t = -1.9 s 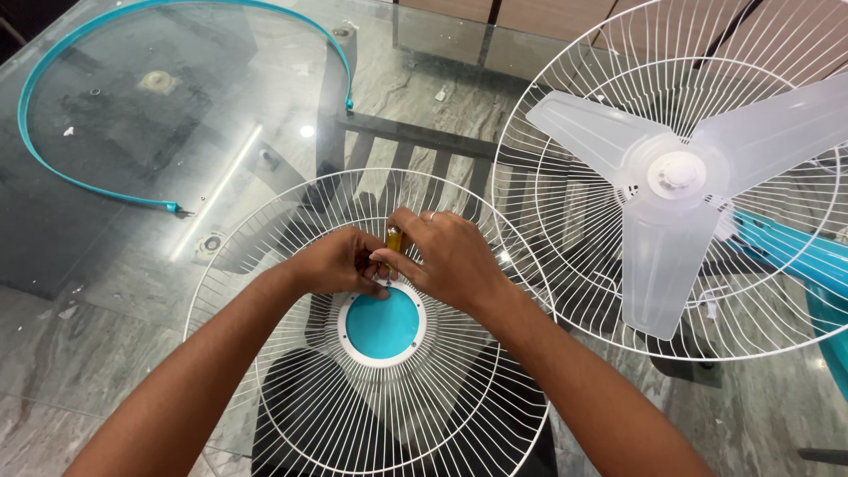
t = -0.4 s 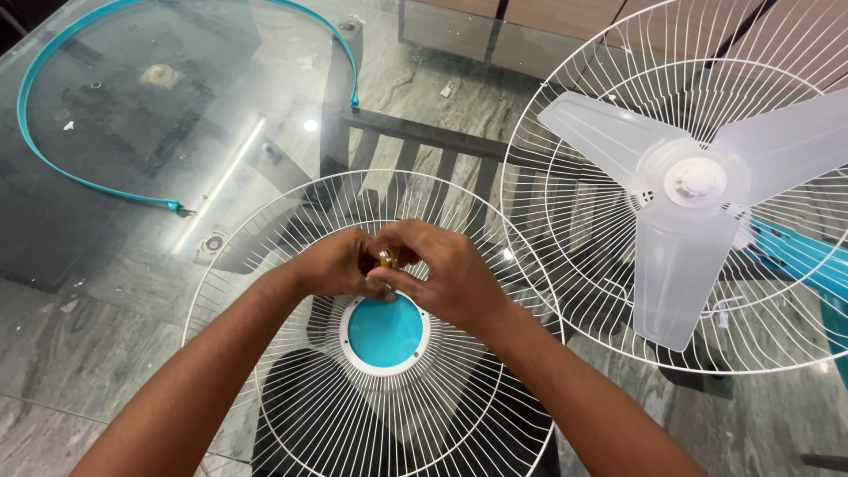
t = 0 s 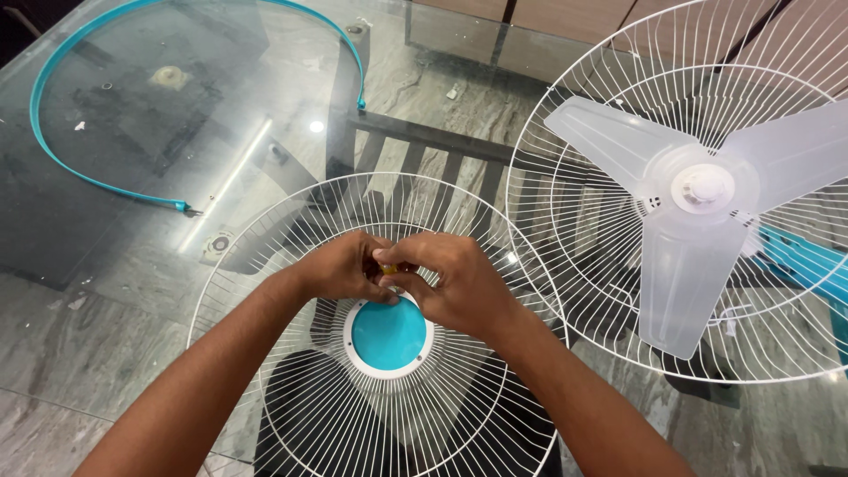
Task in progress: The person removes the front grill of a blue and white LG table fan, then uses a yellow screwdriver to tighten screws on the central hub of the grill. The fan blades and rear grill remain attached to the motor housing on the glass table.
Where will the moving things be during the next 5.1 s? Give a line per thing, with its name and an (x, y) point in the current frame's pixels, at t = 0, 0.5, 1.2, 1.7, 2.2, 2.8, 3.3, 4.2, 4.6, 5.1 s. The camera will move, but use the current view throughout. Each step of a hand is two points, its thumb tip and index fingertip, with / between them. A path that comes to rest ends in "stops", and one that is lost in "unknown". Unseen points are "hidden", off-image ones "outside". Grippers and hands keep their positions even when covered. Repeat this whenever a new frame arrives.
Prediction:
right hand: (386, 283)/(378, 258) (382, 282)/(391, 262) (397, 269)/(377, 254) (389, 274)/(386, 255) stops

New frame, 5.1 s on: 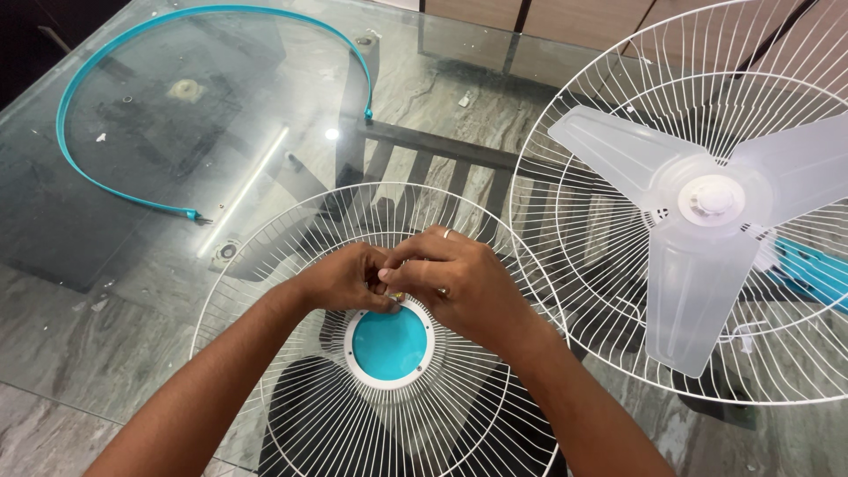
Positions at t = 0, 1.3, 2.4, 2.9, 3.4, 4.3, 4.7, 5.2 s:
left hand: (394, 311)/(391, 295) (396, 311)/(391, 294) (394, 312)/(390, 295) (394, 312)/(394, 296) (394, 313)/(390, 297) (385, 304)/(406, 284) (381, 304)/(401, 278) (387, 307)/(391, 289)

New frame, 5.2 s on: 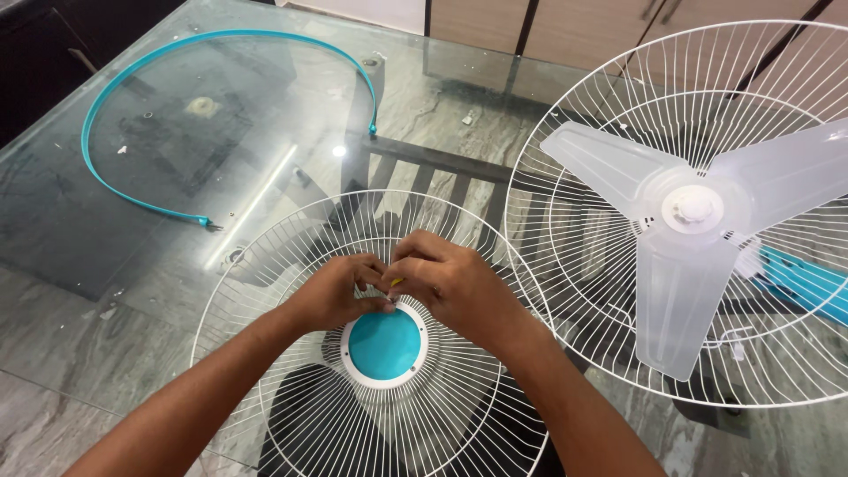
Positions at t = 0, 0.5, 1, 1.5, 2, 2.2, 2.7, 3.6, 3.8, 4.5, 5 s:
yellow screwdriver: (395, 282) (391, 287) (392, 286) (391, 280) (468, 276) (468, 291) (428, 299) (426, 277) (423, 277) (418, 282) (407, 287)
left hand: (390, 314)/(395, 298) (393, 311)/(397, 289) (392, 310)/(398, 289) (390, 310)/(394, 291) (388, 316)/(403, 280) (371, 333)/(383, 291) (370, 348)/(395, 298) (410, 320)/(404, 300) (411, 320)/(404, 298) (415, 319)/(404, 293) (413, 319)/(403, 291)
right hand: (392, 291)/(387, 277) (388, 304)/(386, 284) (401, 281)/(378, 271) (392, 278)/(384, 260) (474, 259)/(470, 240) (472, 273)/(482, 271) (433, 307)/(441, 297) (413, 290)/(422, 268) (410, 294)/(419, 273) (404, 301)/(416, 283) (407, 297)/(395, 278)

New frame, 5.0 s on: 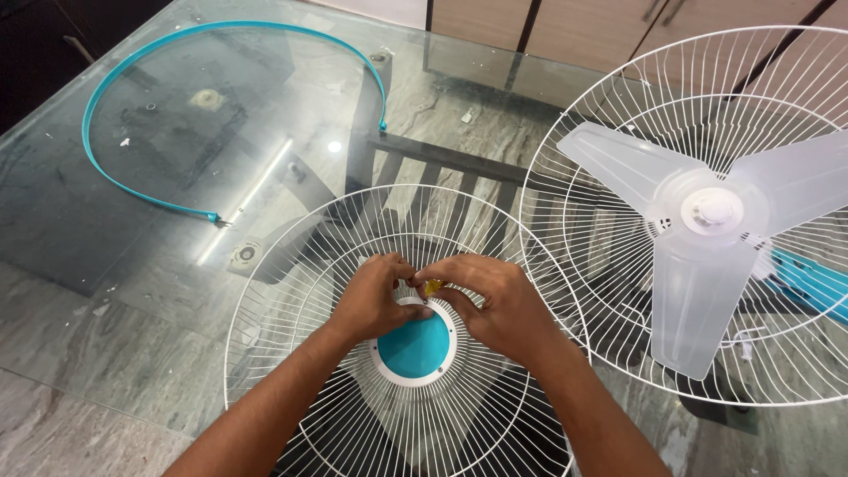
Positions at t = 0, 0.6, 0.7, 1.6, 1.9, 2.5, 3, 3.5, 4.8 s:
yellow screwdriver: (431, 288) (464, 276) (498, 294) outside outside outside outside (665, 350) (409, 265)
white wire front grill with blue hub: (412, 342) (413, 339) (414, 347) (414, 347) (414, 347) (414, 347) (414, 347) (388, 344) (378, 341)
small metal screw: hidden (426, 295) (434, 286) (808, 448) outside hidden hidden hidden hidden
left hand: (429, 318)/(419, 291) (427, 304)/(427, 291) (433, 293)/(432, 284) (811, 445)/(786, 453) outside (736, 423)/(712, 419) (513, 321)/(512, 309) (414, 325)/(428, 311) (399, 318)/(406, 293)
right hand: (431, 298)/(419, 278) (463, 268)/(443, 240) (482, 263)/(461, 243) (803, 452)/(806, 440) outside (796, 476)/(791, 475) (839, 470)/(842, 449) (623, 325)/(632, 301) (400, 269)/(412, 247)

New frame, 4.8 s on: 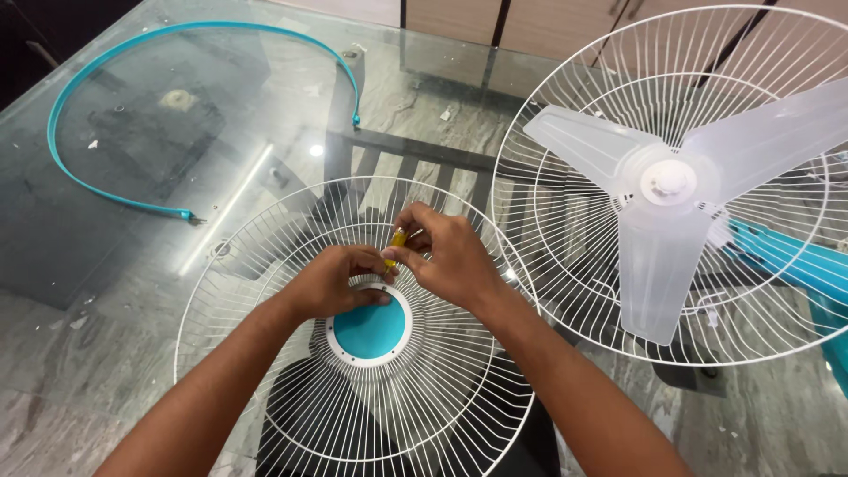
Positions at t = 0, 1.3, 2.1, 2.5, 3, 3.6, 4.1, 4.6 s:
yellow screwdriver: (395, 249) (396, 251) (384, 259) (381, 259) (390, 259) (388, 265) (387, 267) (381, 257)
right hand: (386, 253)/(398, 232) (387, 260)/(399, 234) (378, 270)/(371, 242) (373, 270)/(369, 238) (390, 253)/(380, 236) (377, 265)/(378, 249) stops

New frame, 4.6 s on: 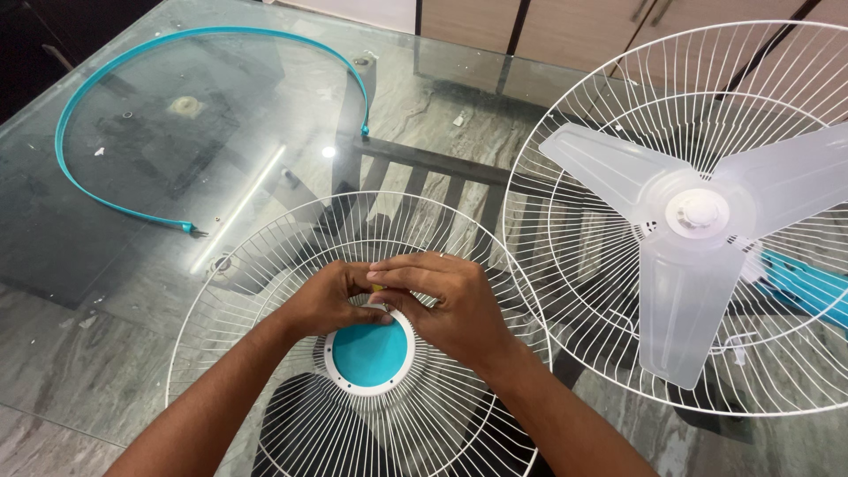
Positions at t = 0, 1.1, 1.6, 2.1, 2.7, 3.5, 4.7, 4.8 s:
left hand: (388, 321)/(392, 300) (374, 319)/(390, 295) (381, 297)/(393, 291) (385, 314)/(388, 313) stops
right hand: (374, 300)/(372, 281) (385, 289)/(382, 277) (383, 294)/(381, 279) (385, 295)/(378, 280) (388, 289)/(378, 274) (390, 284)/(379, 278) (379, 291)/(385, 271) (379, 291)/(385, 271)

